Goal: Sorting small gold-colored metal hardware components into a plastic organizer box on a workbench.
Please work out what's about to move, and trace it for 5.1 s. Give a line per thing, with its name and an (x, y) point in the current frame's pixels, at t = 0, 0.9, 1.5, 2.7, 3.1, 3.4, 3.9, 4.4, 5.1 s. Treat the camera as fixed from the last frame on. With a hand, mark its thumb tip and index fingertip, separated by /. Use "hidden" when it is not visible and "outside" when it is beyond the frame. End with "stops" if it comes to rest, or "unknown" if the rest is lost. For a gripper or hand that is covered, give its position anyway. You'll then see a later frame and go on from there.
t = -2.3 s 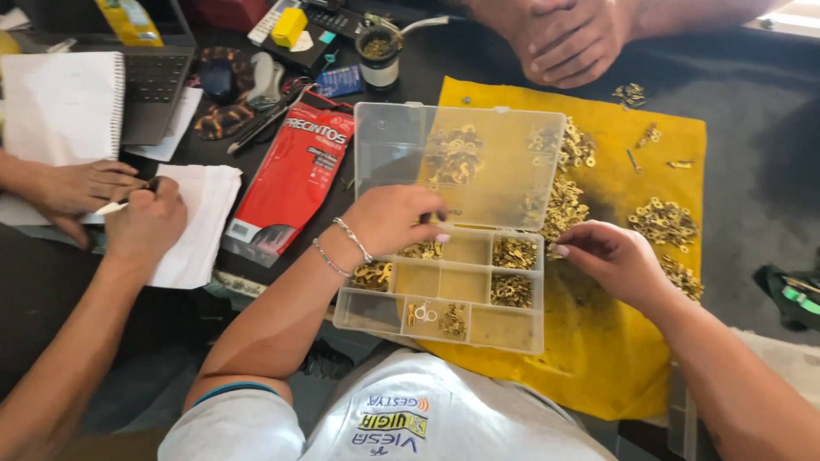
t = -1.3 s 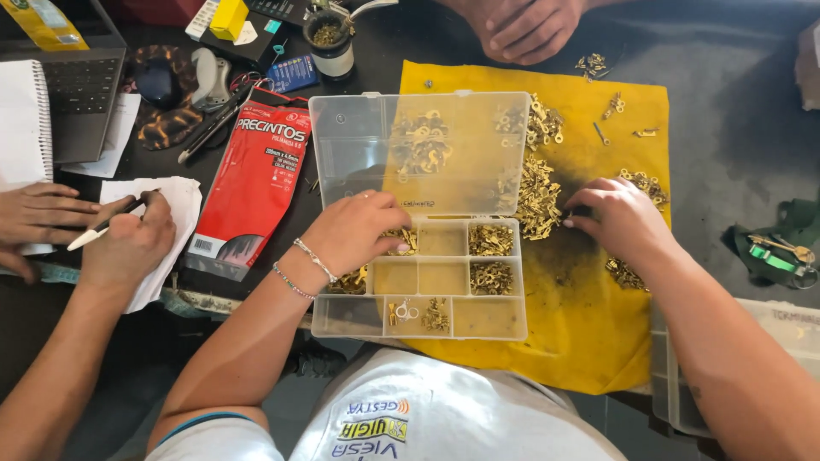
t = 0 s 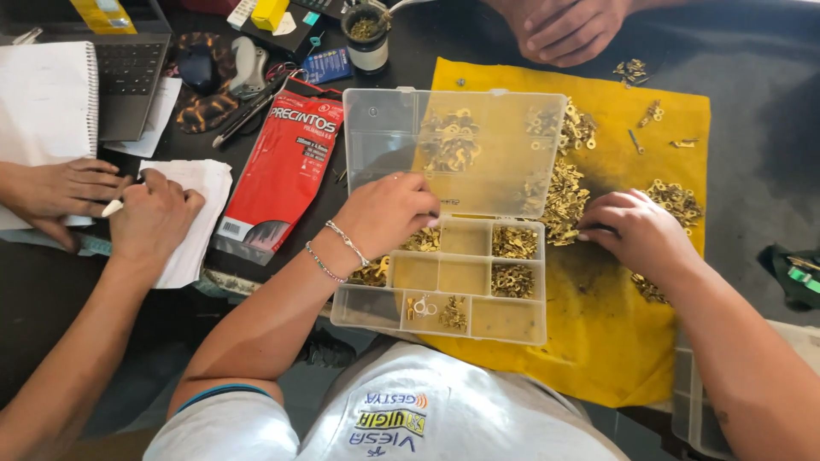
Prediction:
clear plastic organizer box: (446, 225) (446, 225) (446, 225) (443, 224) (443, 221) (428, 220) (442, 221) (465, 227) (465, 227)
left hand: (432, 221)/(428, 221) (430, 222)/(419, 223) (487, 238)/(476, 226) (418, 230)/(415, 226) (411, 218)/(406, 215) (400, 213)/(391, 218) (410, 204)/(405, 212) (506, 274)/(508, 236) (431, 221)/(429, 220)
right hand: (581, 236)/(581, 227) (586, 236)/(584, 225) (589, 226)/(591, 219) (545, 266)/(544, 241) (545, 263)/(547, 250) (538, 268)/(537, 246) (547, 254)/(551, 256) (550, 268)/(548, 263) (593, 229)/(595, 210)

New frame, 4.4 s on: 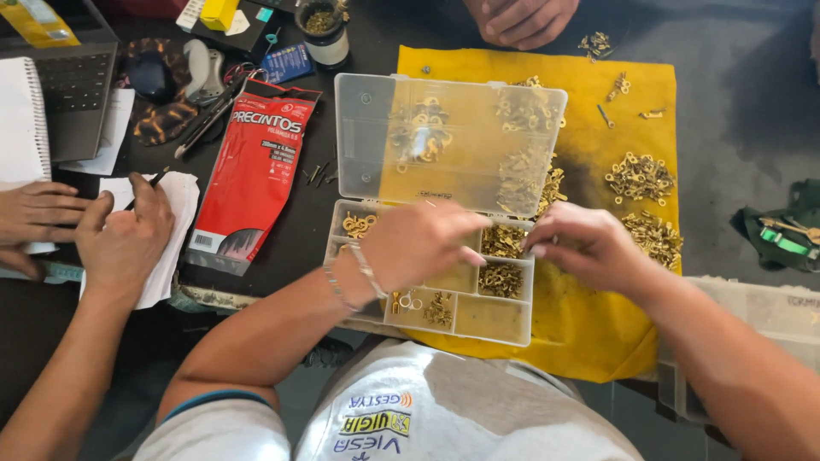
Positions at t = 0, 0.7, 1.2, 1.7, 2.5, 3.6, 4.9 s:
left hand: (485, 263)/(485, 223) (407, 215)/(405, 214) (414, 204)/(399, 210) (419, 211)/(415, 204) (459, 216)/(457, 213) (465, 231)/(462, 216) (442, 230)/(447, 213)
right hand: (528, 253)/(526, 248) (570, 208)/(571, 189) (577, 200)/(575, 195) (577, 193)/(581, 189) (548, 213)/(548, 202) (568, 204)/(573, 187) (567, 208)/(573, 198)

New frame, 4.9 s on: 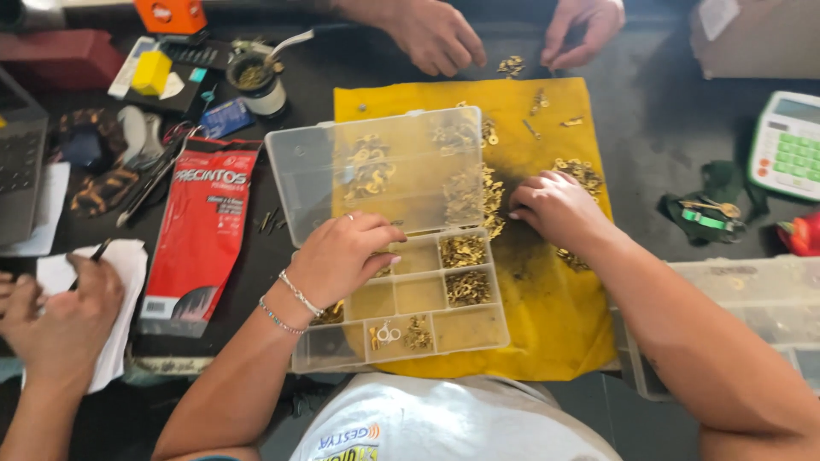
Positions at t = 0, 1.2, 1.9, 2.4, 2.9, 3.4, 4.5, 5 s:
small brass terminal: hidden hidden hidden (487, 231) (467, 246) (473, 239) hidden hidden
left hand: (396, 258)/(398, 241) (361, 253)/(361, 253) (372, 244)/(376, 236) (452, 247)/(453, 232) (460, 242)/(456, 234) (373, 247)/(370, 247) (376, 260)/(372, 254) (382, 260)/(380, 250)
right hand: (513, 218)/(517, 207) (512, 234)/(510, 207) (503, 219)/(506, 209) (490, 231)/(490, 221) (473, 254)/(474, 243) (478, 247)/(477, 235) (508, 203)/(502, 187) (511, 202)/(511, 193)

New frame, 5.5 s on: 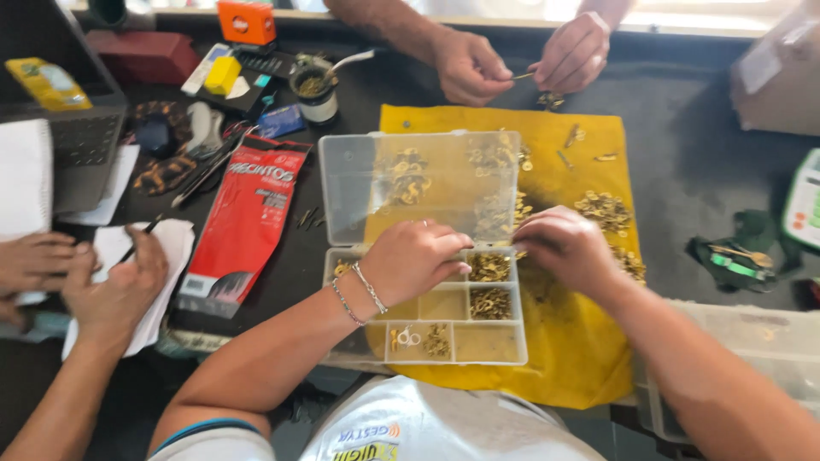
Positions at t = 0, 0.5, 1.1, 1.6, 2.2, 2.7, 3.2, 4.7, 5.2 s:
left hand: (463, 267)/(466, 247) (442, 264)/(441, 258) (402, 262)/(400, 258) (404, 257)/(401, 248) (467, 283)/(463, 276) (388, 252)/(383, 249) (391, 253)/(387, 248) (395, 261)/(393, 251) (458, 272)/(457, 254)
right hand: (517, 245)/(514, 239) (513, 243)/(511, 234) (534, 234)/(537, 221) (532, 228)/(534, 211) (487, 290)/(487, 282) (531, 241)/(533, 220) (546, 226)/(545, 217) (542, 235)/(542, 226) (506, 252)/(506, 244)

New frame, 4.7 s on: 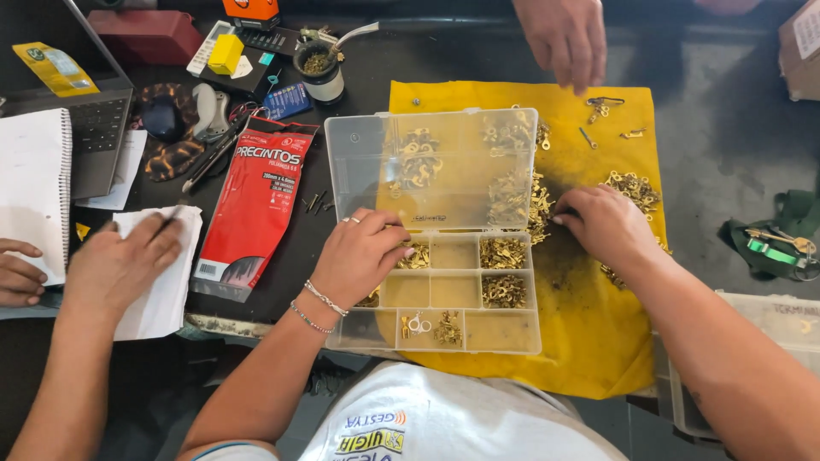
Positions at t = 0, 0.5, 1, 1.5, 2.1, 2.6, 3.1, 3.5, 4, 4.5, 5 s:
small brass terminal: hidden hidden hidden hidden (532, 228) (516, 242) (503, 269) hidden hidden hidden hidden
small brass terminal: hidden hidden hidden hidden hidden hidden hidden hidden hidden (543, 218) (516, 242)
left hand: (407, 249)/(405, 239) (471, 262)/(471, 243) (421, 243)/(422, 235) (423, 243)/(426, 232) (470, 254)/(474, 239) (429, 241)/(428, 243) (483, 294)/(485, 269) (431, 257)/(431, 253) (409, 251)/(409, 239) (458, 255)/(458, 244) (505, 251)/(506, 244)
right hand: (561, 221)/(562, 211) (523, 241)/(523, 232) (544, 232)/(542, 212) (560, 230)/(560, 213) (540, 233)/(536, 218) (524, 249)/(522, 239) (504, 278)/(506, 270) (549, 229)/(539, 209) (548, 232)/(550, 221) (551, 219)/(548, 212) (526, 241)/(524, 232)

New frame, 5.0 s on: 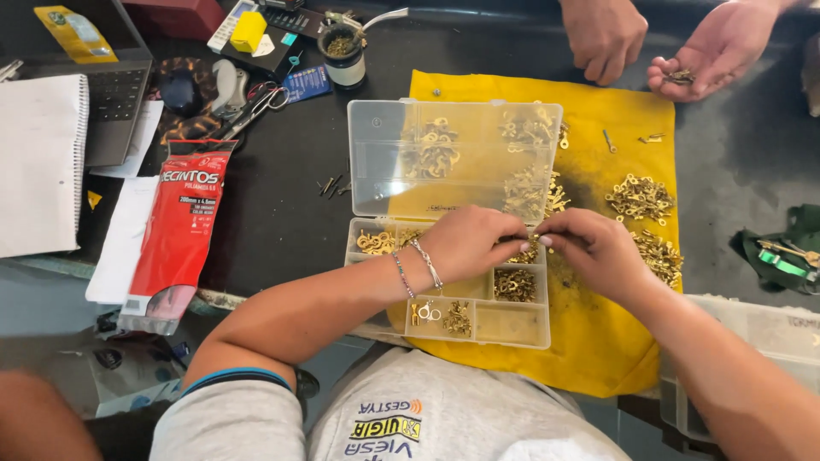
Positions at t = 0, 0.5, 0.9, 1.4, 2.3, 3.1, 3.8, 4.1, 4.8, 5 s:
small brass terminal: (533, 238) (526, 243) (509, 267) hidden hidden hidden hidden hidden hidden hidden
small brass terminal: hidden hidden hidden hidden (563, 228) (525, 246) (512, 273) (513, 276) hidden hidden
left hand: (523, 246)/(522, 240) (431, 243)/(433, 231) (500, 273)/(499, 270) (415, 245)/(417, 231) (426, 236)/(429, 224) (511, 256)/(510, 249) (494, 279)/(491, 259) (507, 277)/(503, 276) (427, 238)/(427, 226) (439, 241)/(439, 228)
right hand: (543, 238)/(540, 230) (531, 248)/(527, 239) (517, 275)/(514, 270) (565, 245)/(562, 226) (573, 228)/(575, 221) (535, 251)/(531, 244) (516, 278)/(513, 270) (516, 278)/(510, 274) (569, 253)/(565, 245) (564, 255)/(561, 244)

